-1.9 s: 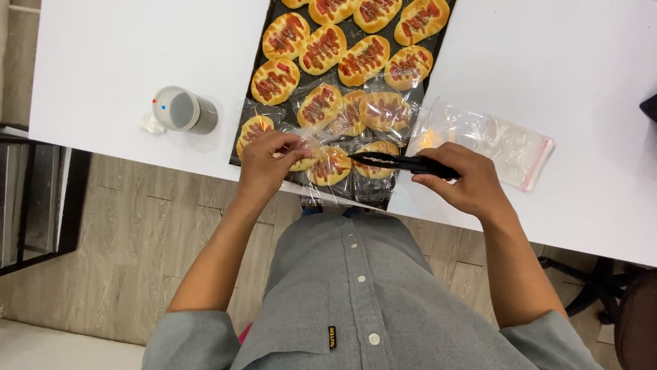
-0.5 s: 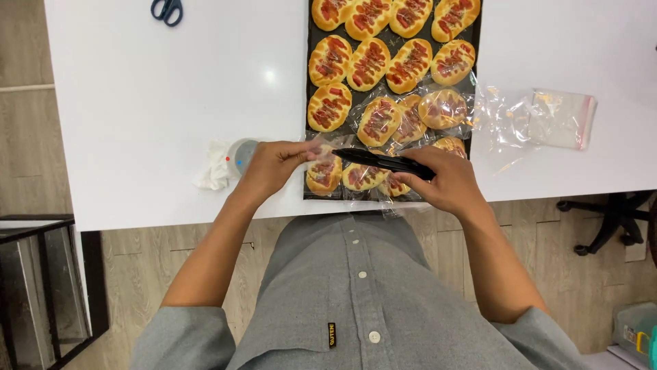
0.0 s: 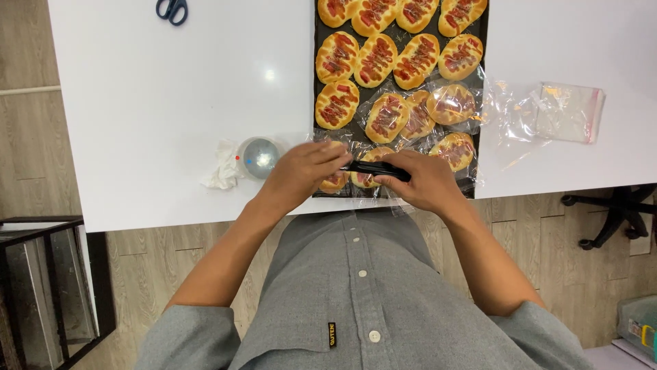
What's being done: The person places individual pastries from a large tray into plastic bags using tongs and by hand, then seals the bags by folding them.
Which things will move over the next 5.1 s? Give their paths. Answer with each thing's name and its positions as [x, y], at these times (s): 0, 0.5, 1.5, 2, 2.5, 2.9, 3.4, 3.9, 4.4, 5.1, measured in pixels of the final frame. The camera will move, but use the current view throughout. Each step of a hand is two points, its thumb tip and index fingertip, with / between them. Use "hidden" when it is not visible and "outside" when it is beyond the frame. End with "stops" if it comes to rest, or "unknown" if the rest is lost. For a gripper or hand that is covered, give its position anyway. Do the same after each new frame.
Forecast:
black tongs: [372, 169] [373, 163] [372, 141] [365, 129] [351, 108] [364, 112] [395, 133] [389, 146] [389, 116] [361, 131]
oval pastry with red topping: [337, 104] [337, 104] [337, 104] [337, 104] [337, 104] [343, 103] [359, 119] [349, 145] [358, 100] [336, 116]
clear plastic bag: [334, 164] [344, 162] [270, 151] [270, 155] [271, 161] [270, 155] [273, 153] [356, 125] [355, 85] [338, 116]
left hand: [333, 170]/[351, 158] [352, 189]/[359, 183] [216, 124]/[242, 126] [215, 125]/[244, 130] [216, 132]/[248, 134] [197, 142]/[225, 138] [213, 131]/[242, 130] [374, 78]/[364, 102] [345, 139]/[347, 138] [347, 143]/[329, 133]
right hand: [376, 178]/[380, 163] [372, 164]/[371, 158] [387, 156]/[391, 160] [372, 141]/[377, 150] [354, 120]/[358, 126] [371, 129]/[378, 125] [409, 144]/[403, 139] [416, 160]/[405, 145] [408, 139]/[402, 128] [373, 152]/[378, 147]

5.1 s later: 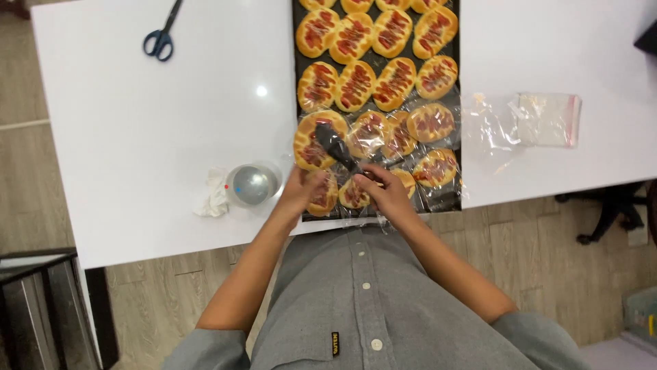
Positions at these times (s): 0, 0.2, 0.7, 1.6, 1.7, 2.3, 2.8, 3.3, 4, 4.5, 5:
black tongs: [343, 154] [340, 163] [487, 110] [559, 86] [535, 97] [426, 128] [415, 187] [414, 190] [438, 185] [410, 202] [386, 213]
oval pastry with red topping: [319, 140] [313, 139] [332, 136] stops
clear plastic bag: hidden hidden [487, 124] [515, 107] [505, 114] [386, 159] [355, 181] [404, 200] [412, 195] [381, 199] [372, 214]
left hand: [330, 168]/[314, 157] [294, 134]/[293, 132] [330, 145]/[317, 115] [457, 140]/[436, 131] [466, 128]/[448, 126] [373, 149]/[373, 148] [357, 169]/[357, 154] [405, 193]/[419, 190] [399, 172]/[406, 164] [370, 179]/[381, 170] [380, 209]/[398, 189]
right hand: [355, 175]/[362, 168] [354, 179]/[357, 185] [461, 144]/[475, 151] [506, 119]/[515, 117] [484, 130]/[492, 128] [396, 163]/[403, 157] [421, 211]/[427, 192] [412, 202]/[423, 185] [452, 206]/[450, 186] [418, 222]/[422, 208] [381, 233]/[396, 214]

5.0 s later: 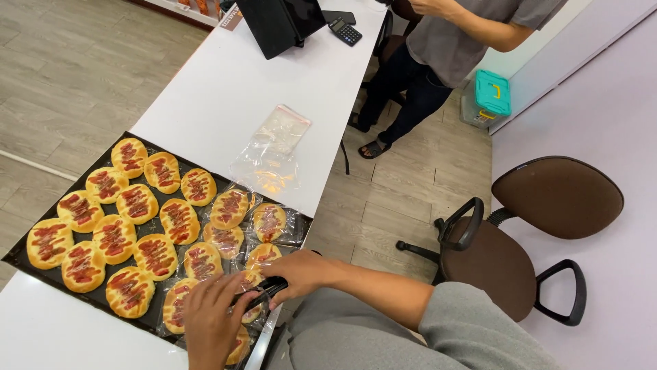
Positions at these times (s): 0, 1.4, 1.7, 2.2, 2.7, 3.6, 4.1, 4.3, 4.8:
black tongs: [261, 293] [239, 295] [235, 290] [221, 180] [209, 176] [226, 275] [203, 272] [189, 281] [227, 242]
oval pastry with red topping: [198, 187] [198, 187] [198, 187] [198, 187] [195, 186] [208, 295] [182, 270] [165, 279] [158, 265]
clear plastic bag: [251, 308] [225, 303] [209, 315] [179, 331] [202, 330] [188, 303] [184, 269] [177, 276] [166, 266]
left hand: [254, 297]/[244, 274] [177, 313]/[184, 287] [171, 319]/[171, 304] [123, 352]/[137, 335] [157, 360]/[167, 342] [168, 301]/[161, 289] [200, 305]/[207, 308] [223, 285]/[232, 283] [137, 271]/[144, 268]
right hand: [271, 309]/[272, 282] [264, 299]/[263, 284] [254, 290]/[248, 277] [231, 180]/[257, 182] [222, 176]/[239, 183] [244, 266]/[231, 260] [234, 275]/[232, 269] [218, 284]/[214, 277] [243, 235]/[249, 240]

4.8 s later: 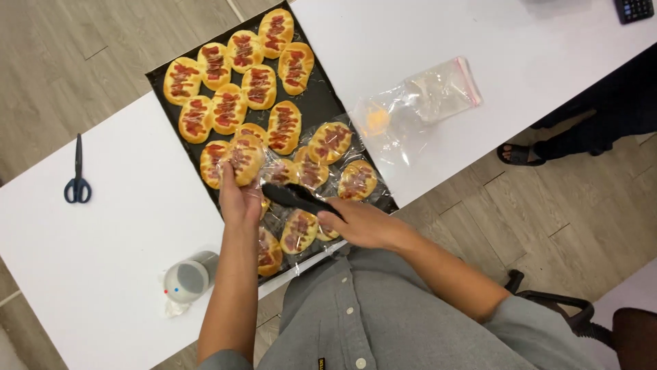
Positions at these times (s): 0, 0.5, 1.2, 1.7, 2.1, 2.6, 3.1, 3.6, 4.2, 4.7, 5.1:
black tongs: [302, 200] [433, 87] [335, 142] [298, 162] [450, 102] [362, 154] [356, 178] [328, 174] [317, 209] [336, 174] [300, 145]
oval pastry with red topping: [244, 159] [320, 111] stops
clear plastic bag: [249, 164] [322, 113] stops
clear plastic bag: hidden [442, 90] [329, 212] [276, 239] [236, 280] [278, 221] [321, 220] [310, 224] [303, 183] [300, 212] [301, 201]
left hand: [225, 162]/[232, 159] [338, 161]/[339, 153] [307, 208]/[305, 193] [225, 232]/[234, 234] [218, 249]/[217, 241] [262, 208]/[252, 198] [296, 198]/[291, 188] [304, 238]/[291, 217] [309, 220]/[299, 197] [267, 219]/[283, 205] [270, 192]/[279, 184]
right hand: [317, 212]/[323, 207] [431, 117]/[448, 118] [334, 202]/[329, 193] [287, 208]/[293, 202] [409, 139]/[420, 137] [400, 191]/[378, 179] [379, 193]/[359, 164] [347, 191]/[338, 165] [336, 236]/[332, 217] [304, 220]/[325, 194] [299, 193]/[309, 164]

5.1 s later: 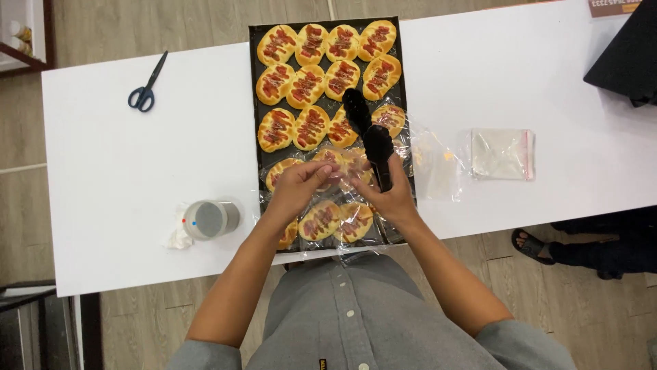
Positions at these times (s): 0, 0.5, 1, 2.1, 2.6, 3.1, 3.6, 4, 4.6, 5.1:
black tongs: [372, 139] [393, 165] [375, 183] [275, 210] [365, 144] [363, 121] [345, 126] [346, 146] [344, 203] [322, 175]
oval pastry with red topping: [344, 126] [344, 126] [344, 126] [344, 126] [344, 126] [344, 126] [346, 122] [337, 123] [310, 203] [299, 158]
clear plastic bag: [344, 190] [356, 197] [357, 208] [264, 209] [202, 196] [187, 207] [183, 207] [188, 192] [301, 175] [298, 156]
left hand: [330, 167]/[338, 164] [339, 173]/[347, 159] [364, 213]/[376, 197] [249, 196]/[251, 184] [166, 181]/[193, 182] [143, 197]/[176, 195] [144, 201]/[176, 197] [149, 175]/[179, 173] [303, 148]/[292, 136] [280, 192]/[281, 191]
right hand: [351, 181]/[370, 159] [406, 174]/[404, 155] [386, 193]/[384, 177] [286, 224]/[300, 206] [361, 156]/[381, 167] [359, 128]/[379, 147] [349, 141]/[358, 149] [348, 162]/[361, 152] [359, 212]/[352, 198] [339, 193]/[340, 179]

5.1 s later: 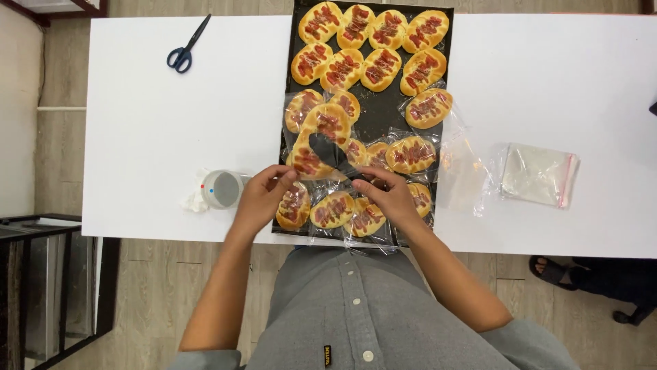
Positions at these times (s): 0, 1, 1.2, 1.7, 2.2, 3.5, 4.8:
black tongs: [341, 161] [322, 169] [319, 172] [373, 186] [511, 179] [337, 151] [290, 195]
oval pastry with red topping: [321, 141] [320, 152] [308, 139] [340, 120] [388, 115] stops
clear plastic bag: [320, 139] [321, 154] [309, 143] [341, 124] [388, 117] stops
clear plastic bag: hidden hidden hidden [468, 172] [468, 172] [304, 186] [287, 201]
left hand: [296, 172]/[298, 171] [296, 162]/[305, 160] [285, 133]/[292, 134] [346, 124]/[332, 125] [376, 175]/[379, 173] [271, 153]/[293, 161] [256, 192]/[266, 185]
right hand: [355, 183]/[359, 169] [322, 192]/[333, 186] [323, 194]/[330, 185] [385, 204]/[385, 197] [481, 199]/[494, 203] [300, 171]/[318, 158] [279, 199]/[297, 189]

